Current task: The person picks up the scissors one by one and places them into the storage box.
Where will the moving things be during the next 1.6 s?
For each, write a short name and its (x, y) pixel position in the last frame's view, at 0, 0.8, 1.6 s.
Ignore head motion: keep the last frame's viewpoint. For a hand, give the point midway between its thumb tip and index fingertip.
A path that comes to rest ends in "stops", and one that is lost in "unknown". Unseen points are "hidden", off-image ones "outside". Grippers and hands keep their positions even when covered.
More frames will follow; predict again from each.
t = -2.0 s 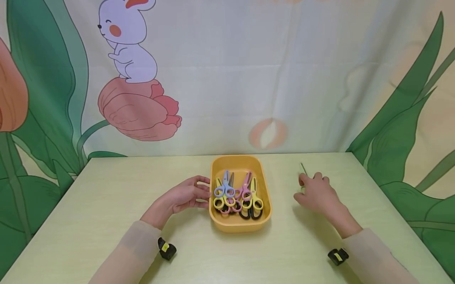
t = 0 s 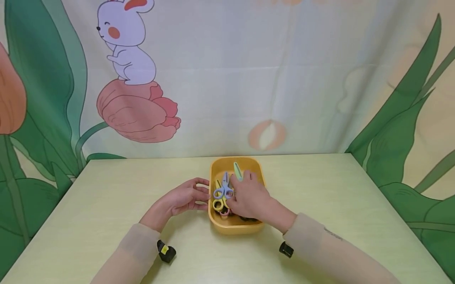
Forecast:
light green scissors: (239, 174) (227, 181) (223, 185)
right hand: (225, 183) (215, 190) (221, 191)

